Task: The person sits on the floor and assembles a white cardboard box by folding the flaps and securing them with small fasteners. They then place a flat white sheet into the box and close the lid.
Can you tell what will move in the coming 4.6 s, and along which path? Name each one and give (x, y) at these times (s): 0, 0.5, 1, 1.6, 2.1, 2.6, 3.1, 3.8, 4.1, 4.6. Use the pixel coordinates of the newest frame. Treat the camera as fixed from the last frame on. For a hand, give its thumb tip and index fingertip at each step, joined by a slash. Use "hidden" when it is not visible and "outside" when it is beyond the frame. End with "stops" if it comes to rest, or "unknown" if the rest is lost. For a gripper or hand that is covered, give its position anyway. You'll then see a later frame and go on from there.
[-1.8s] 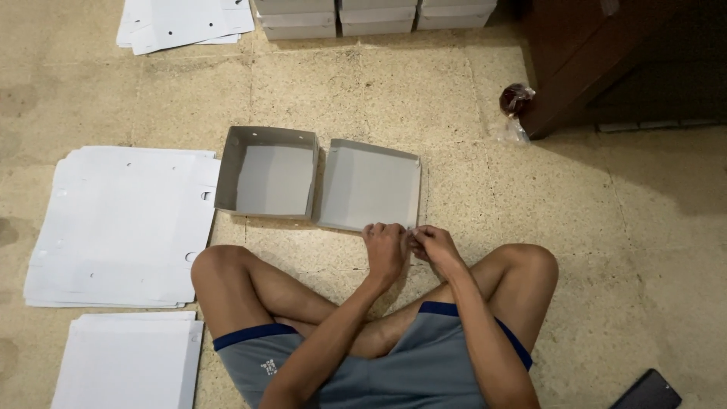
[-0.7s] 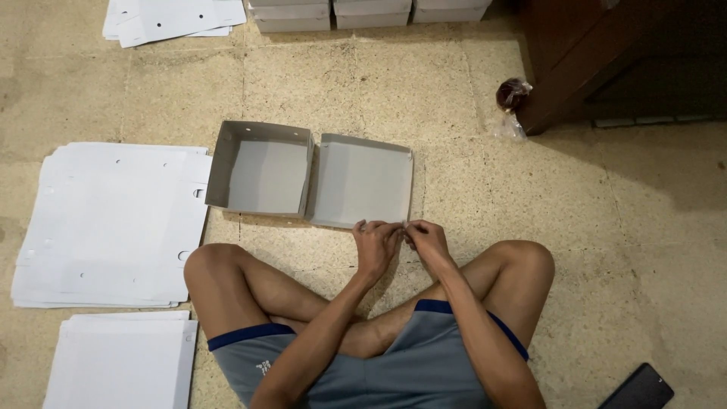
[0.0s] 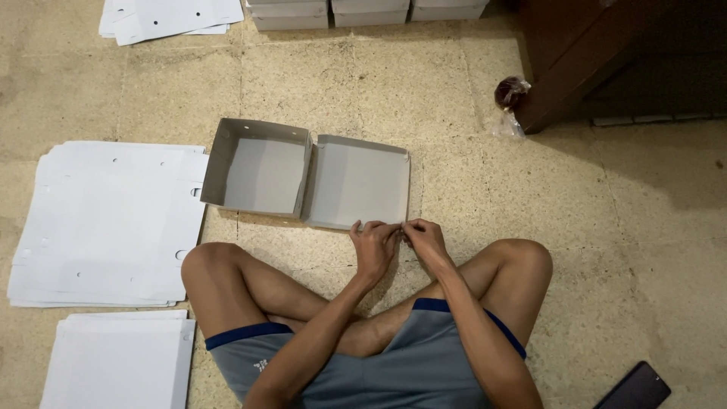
shallow white cardboard box lid, grey inside: (358, 183) (357, 184) (355, 186) (367, 196) (370, 195) (377, 202) (376, 218) (374, 248) stops
left hand: (396, 232)/(401, 227) (395, 234)/(397, 231) (394, 239)/(395, 236) (325, 231)/(303, 218) (321, 230)/(315, 226) (326, 219)/(324, 221) (326, 204)/(327, 204) (334, 206)/(336, 206) stops
right hand: (403, 226)/(400, 230) (400, 231)/(397, 232) (395, 226)/(397, 233) (405, 243)/(412, 251) (406, 245)/(412, 252) (396, 254)/(406, 260) (404, 210)/(405, 214) (410, 199)/(414, 197) (414, 203)/(415, 203) (404, 211)/(404, 210)

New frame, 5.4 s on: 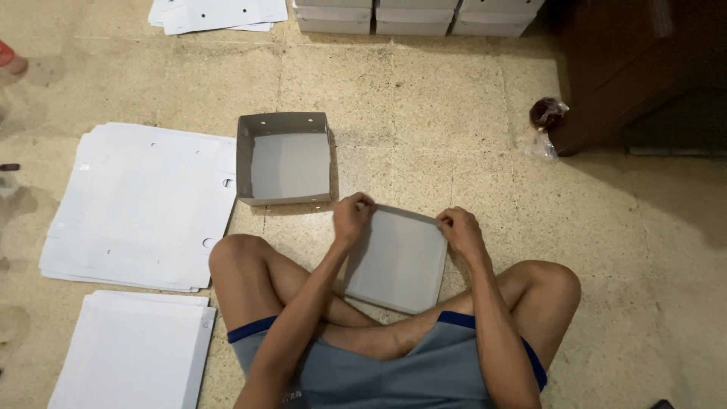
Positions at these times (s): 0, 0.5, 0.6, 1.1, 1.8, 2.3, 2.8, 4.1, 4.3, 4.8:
shallow white cardboard box lid, grey inside: (396, 259) (392, 221) (392, 222) (380, 219) (378, 215) (374, 210) (372, 209) (369, 214) (367, 215) (378, 219)
left hand: (375, 207)/(375, 204) (421, 254)/(420, 241) (421, 268)/(416, 255) (406, 276)/(404, 270) (411, 264)/(411, 262) (406, 255)/(407, 252) (403, 256)/(406, 254) (401, 263)/(408, 258) (400, 264)/(404, 259) (403, 275)/(407, 269)
right hand: (440, 225)/(438, 218) (440, 255)/(442, 255) (430, 266)/(432, 269) (414, 268)/(417, 270) (414, 256)/(415, 260) (415, 254)/(411, 255) (412, 254)/(409, 253) (411, 258)/(407, 260) (408, 257)/(405, 261) (412, 264)/(413, 275)

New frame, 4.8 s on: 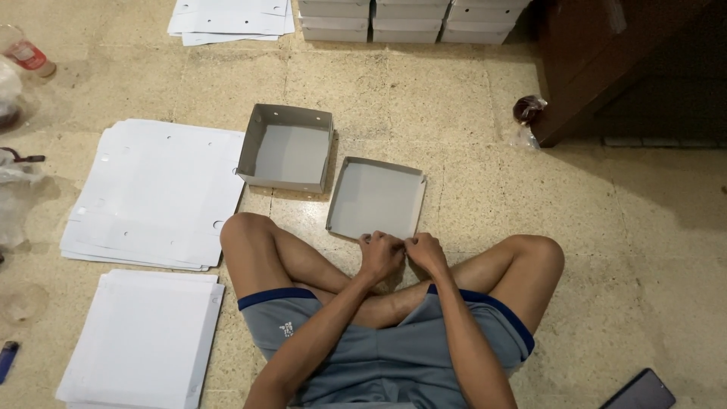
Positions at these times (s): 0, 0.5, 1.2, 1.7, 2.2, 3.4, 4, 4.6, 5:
left hand: (401, 251)/(405, 245) (338, 231)/(333, 226) (343, 240)/(335, 240) (402, 187)/(397, 189) (420, 171)/(412, 177) (419, 180)/(421, 177) (417, 183)/(417, 182) (416, 184)/(416, 183) (420, 185)/(423, 182)
right hand: (408, 240)/(410, 251) (416, 242)/(418, 250) (418, 249)/(423, 255) (436, 193)/(435, 195) (432, 177)/(426, 180) (426, 177)/(423, 179) stops

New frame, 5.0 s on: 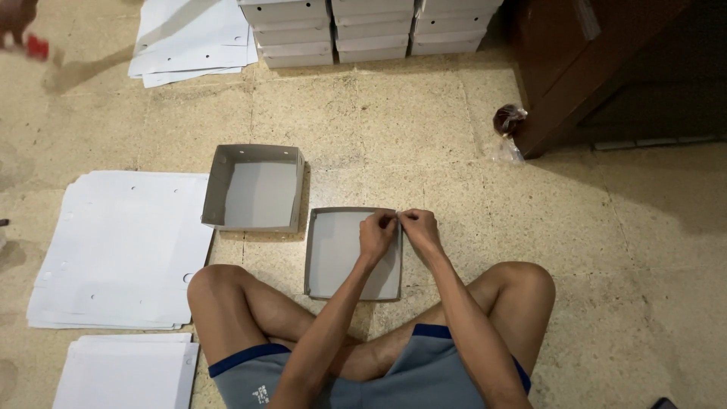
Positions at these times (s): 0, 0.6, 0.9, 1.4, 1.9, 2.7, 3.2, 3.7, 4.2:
shallow white cardboard box lid, grey inside: (353, 253) (354, 255) (360, 255) (359, 253) (363, 255) (365, 256) (376, 233) (366, 226) (369, 234)
left hand: (395, 220)/(398, 215) (392, 229)/(396, 219) (333, 227)/(318, 211) (314, 211)/(320, 197) (313, 218)/(324, 215) (316, 217)/(326, 212) (340, 256)/(337, 246) (329, 261)/(331, 257) (328, 260)/(332, 259)
right hand: (399, 216)/(396, 217) (395, 218)/(396, 219) (398, 219)/(400, 221) (398, 209)/(390, 197) (402, 214)/(389, 210) (401, 211)/(389, 208) (422, 200)/(416, 182) (389, 257)/(394, 253) (405, 270)/(400, 269)

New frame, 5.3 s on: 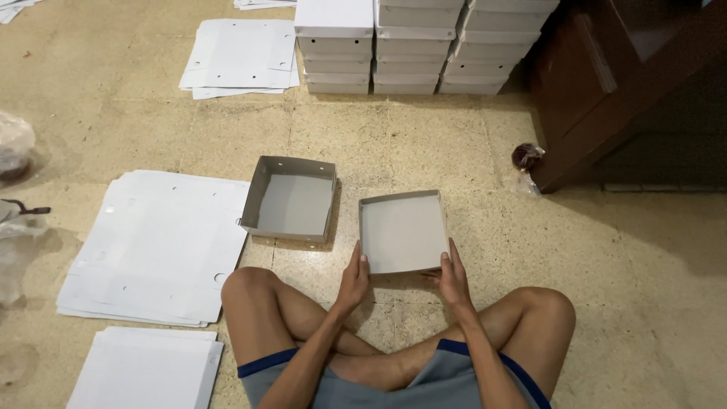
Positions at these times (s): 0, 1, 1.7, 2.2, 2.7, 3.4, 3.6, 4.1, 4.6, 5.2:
shallow white cardboard box lid, grey inside: (403, 233) (432, 222) (479, 207) (425, 208) (331, 223) (349, 231) stops
deep cardboard box base with holes: (290, 199) (295, 202) (353, 238) (339, 266) stops
left hand: (362, 253)/(358, 241) (328, 245)/(330, 236) (393, 276)/(393, 254) (443, 306)/(429, 241) (308, 263)/(294, 231) (321, 247)/(308, 241) (318, 245)/(307, 240) (317, 261)/(306, 261) (312, 266)/(310, 265) (332, 226)/(311, 204)
right hand: (445, 251)/(451, 241) (475, 245)/(479, 234) (499, 242)/(510, 233) (429, 296)/(452, 273) (384, 256)/(413, 229) (395, 255)/(405, 245) (392, 255)/(402, 244) (396, 262)/(397, 261) (395, 268)/(395, 267) (382, 221)/(400, 210)

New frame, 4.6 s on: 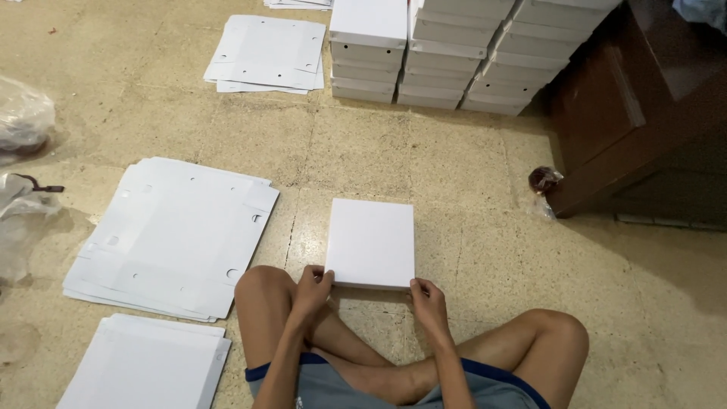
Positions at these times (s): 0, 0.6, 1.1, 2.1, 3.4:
shallow white cardboard box lid, grey inside: (371, 243) (373, 242) (374, 242) (451, 220) (511, 192)
left hand: (330, 271)/(326, 270) (354, 233)/(334, 209) (352, 221)/(345, 203) (438, 232)/(442, 212) (503, 203)/(500, 184)
right hand: (413, 280)/(411, 279) (407, 233)/(424, 223) (377, 233)/(396, 211) (435, 260)/(443, 218) (495, 226)/(501, 189)

